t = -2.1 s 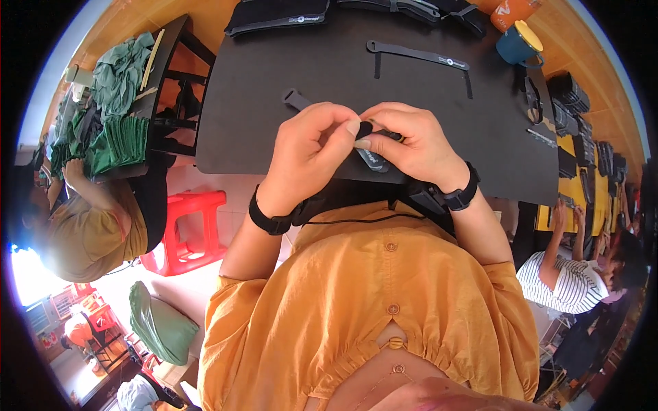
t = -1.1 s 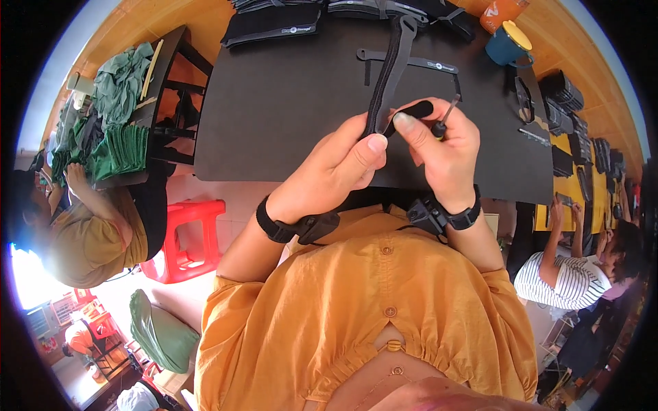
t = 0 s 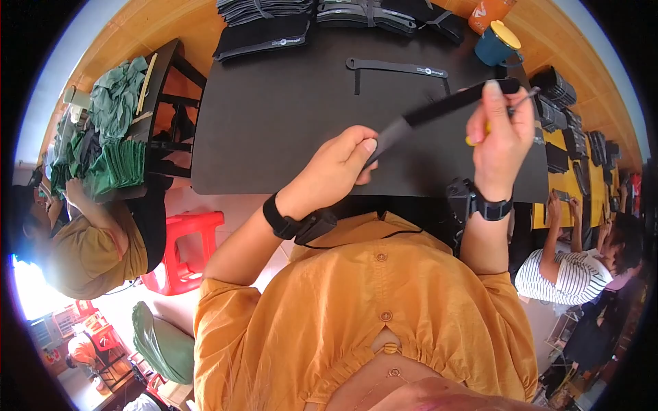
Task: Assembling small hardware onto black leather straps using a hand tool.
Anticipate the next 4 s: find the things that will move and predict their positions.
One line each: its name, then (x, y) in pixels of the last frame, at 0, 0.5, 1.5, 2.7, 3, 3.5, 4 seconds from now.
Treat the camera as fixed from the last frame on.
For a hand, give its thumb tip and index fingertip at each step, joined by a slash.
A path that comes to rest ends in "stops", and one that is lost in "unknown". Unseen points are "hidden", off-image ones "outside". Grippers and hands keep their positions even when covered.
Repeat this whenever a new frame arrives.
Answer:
yellow-handled screwdriver: (493, 121) (543, 136) (458, 99) (397, 125) (422, 132) (458, 81) (446, 85)
stack of black and gray straps: (374, 152) (378, 156) (367, 128) (375, 133) (388, 130) (400, 130) (400, 130)
gray logo strap with black backing: (437, 109) (527, 100) (397, 107) (327, 80) (212, 68) (405, 87) (407, 75)
left hand: (372, 142)/(377, 143) (365, 141)/(367, 130) (363, 111)/(357, 110) (344, 96)/(349, 118) (225, 67)/(250, 68) (391, 95)/(378, 84) (399, 79)/(393, 70)
right hand: (492, 86)/(495, 96) (557, 104)/(554, 112) (438, 102)/(438, 105) (404, 137)/(394, 117) (423, 141)/(416, 122) (428, 76)/(418, 44) (419, 93)/(415, 75)

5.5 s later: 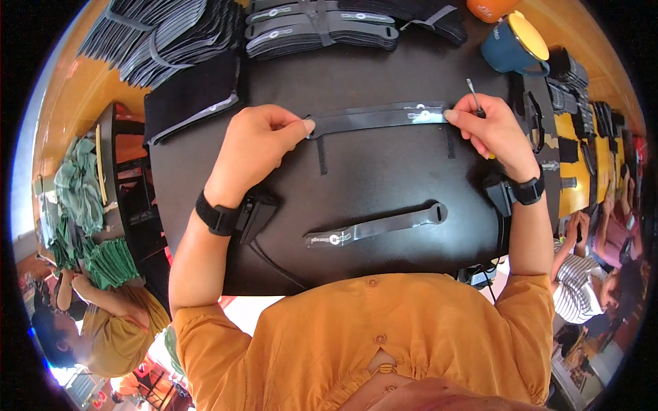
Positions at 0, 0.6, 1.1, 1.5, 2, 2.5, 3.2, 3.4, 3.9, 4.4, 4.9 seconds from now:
yellow-handled screwdriver: (480, 111) (476, 111) (480, 111) (476, 110) (474, 110) (471, 108) (466, 106) (489, 101) (422, 140) hidden hidden
stack of black and gray straps: (377, 227) (377, 227) (377, 227) (377, 227) (377, 227) (377, 227) (377, 227) (377, 227) (377, 227) (377, 227) (397, 197)
left hand: (309, 125)/(299, 132) (308, 125)/(298, 132) (312, 125)/(299, 129) (310, 124)/(297, 128) (306, 123)/(293, 131) (304, 124)/(293, 128) (303, 125)/(287, 131) (297, 124)/(280, 130) (361, 156)/(369, 123) (293, 158)/(292, 132) (358, 223)/(353, 194)
right hand: (450, 113)/(457, 123) (447, 112)/(453, 123) (448, 110)/(457, 121) (446, 109)/(456, 119) (444, 113)/(451, 121) (442, 112)/(450, 120) (440, 110)/(452, 121) (465, 98)/(471, 112) (429, 141)/(413, 118) (454, 146)/(447, 119) (444, 176)/(443, 150)

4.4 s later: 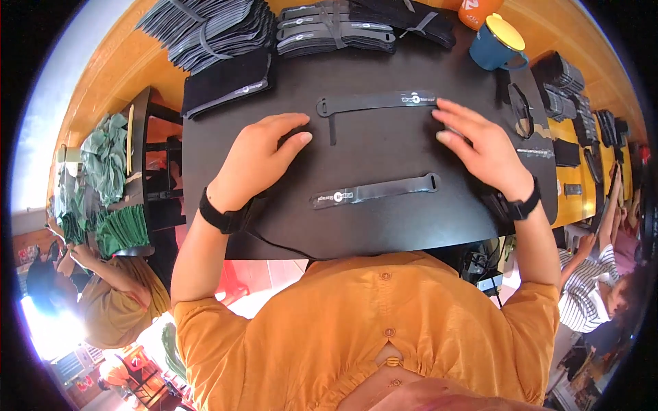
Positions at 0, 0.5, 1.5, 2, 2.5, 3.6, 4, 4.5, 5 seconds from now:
yellow-handled screwdriver: hidden hidden (399, 131) (403, 142) (396, 150) (397, 172) (382, 230) (379, 276) (493, 255)
stack of black and gray straps: (375, 191) (391, 169) (371, 82) (367, 95) (358, 105) (362, 143) (367, 180) (401, 235) (364, 280)
gray logo strap with black backing: hidden hidden hidden (379, 86) (371, 95) (370, 129) (376, 156) (405, 211) (423, 267)
left hand: (306, 137)/(306, 117) (358, 198)/(355, 172) (360, 148)/(354, 106) (351, 134)/(364, 114) (342, 135)/(362, 135) (336, 132)/(362, 159) (350, 146)/(370, 179) (384, 219)/(384, 216) (338, 254)/(329, 259)
right hand: (447, 135)/(440, 112) (438, 159)/(434, 134) (364, 133)/(368, 133) (360, 150)/(370, 139) (354, 164)/(368, 159) (366, 166)/(355, 151) (373, 211)/(356, 205) (380, 263)/(394, 259) (497, 275)/(496, 273)

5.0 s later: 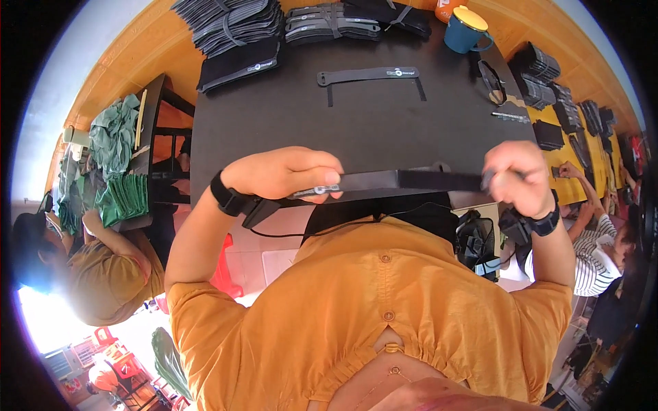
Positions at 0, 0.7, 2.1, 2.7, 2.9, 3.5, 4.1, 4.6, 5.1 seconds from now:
yellow-handled screwdriver: (484, 169) (577, 135) (452, 87) (456, 94) (450, 93) (447, 93) (451, 93) (447, 92) (443, 91)
stack of black and gray straps: (368, 185) (359, 158) (353, 153) stops
gray logo strap with black backing: (422, 180) (543, 106) (368, 88) stops
left hand: (341, 178)/(332, 196) (339, 162)/(328, 166) (327, 92)/(318, 102) (328, 99)/(318, 109) (322, 98)/(312, 109) (321, 98)/(312, 109) (326, 98)/(316, 109) (322, 98)/(312, 110) (322, 96)/(310, 108)
right hand: (492, 176)/(491, 181) (592, 102)/(583, 99) (427, 89)/(434, 96) (430, 96)/(437, 104) (425, 95)/(433, 104) (421, 95)/(432, 106) (425, 94)/(436, 105) (421, 94)/(432, 105) (421, 95)/(431, 102)

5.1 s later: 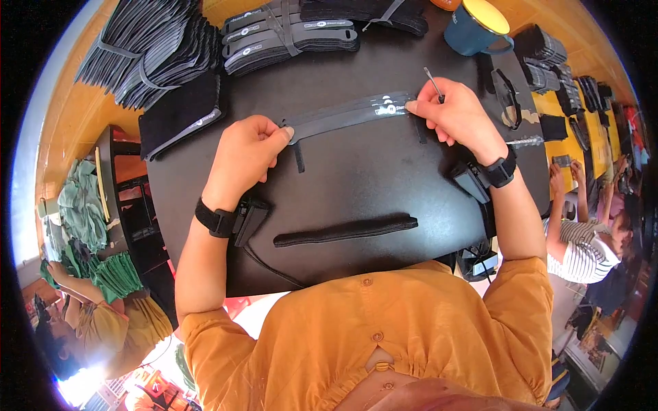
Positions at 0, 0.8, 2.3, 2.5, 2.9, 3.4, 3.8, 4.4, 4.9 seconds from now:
yellow-handled screwdriver: (440, 98) hidden (335, 167) (338, 165) (340, 159) (340, 155) (336, 148) (342, 146) (343, 148)
stack of black and gray straps: (347, 232) (347, 232) (265, 112) (260, 121) (258, 121) (255, 122) stops
left hand: (290, 129)/(279, 144) (312, 233)/(306, 205) (263, 119)/(310, 113) (255, 121)/(302, 117) unknown
right hand: (413, 107)/(424, 112) (412, 223)/(407, 184) (339, 178)/(335, 171) (341, 173)/(330, 162) (344, 168)/(333, 156) (345, 162)/(335, 150) (346, 156)/(333, 144) stops

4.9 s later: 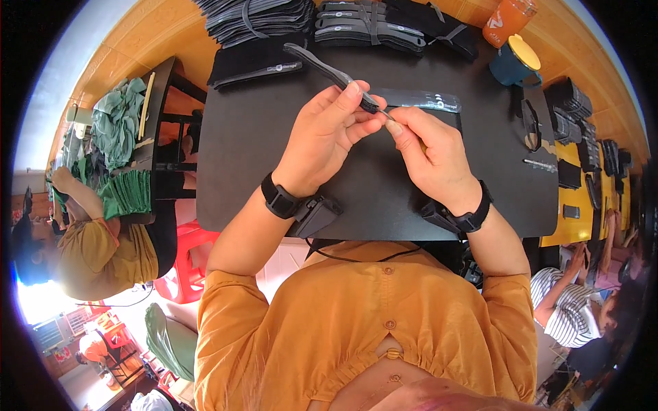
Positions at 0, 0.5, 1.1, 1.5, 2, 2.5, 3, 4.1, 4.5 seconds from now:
stack of black and gray straps: (336, 77) (334, 77) (319, 74) (312, 72) (315, 71) (326, 77) (330, 79) (336, 78) (338, 78)
left hand: (349, 83)/(367, 87) (354, 87)/(369, 89) (360, 94)/(362, 89) (361, 97)/(359, 88) (364, 98)/(362, 89) (354, 87)/(366, 89) (356, 85)/(368, 96) stops

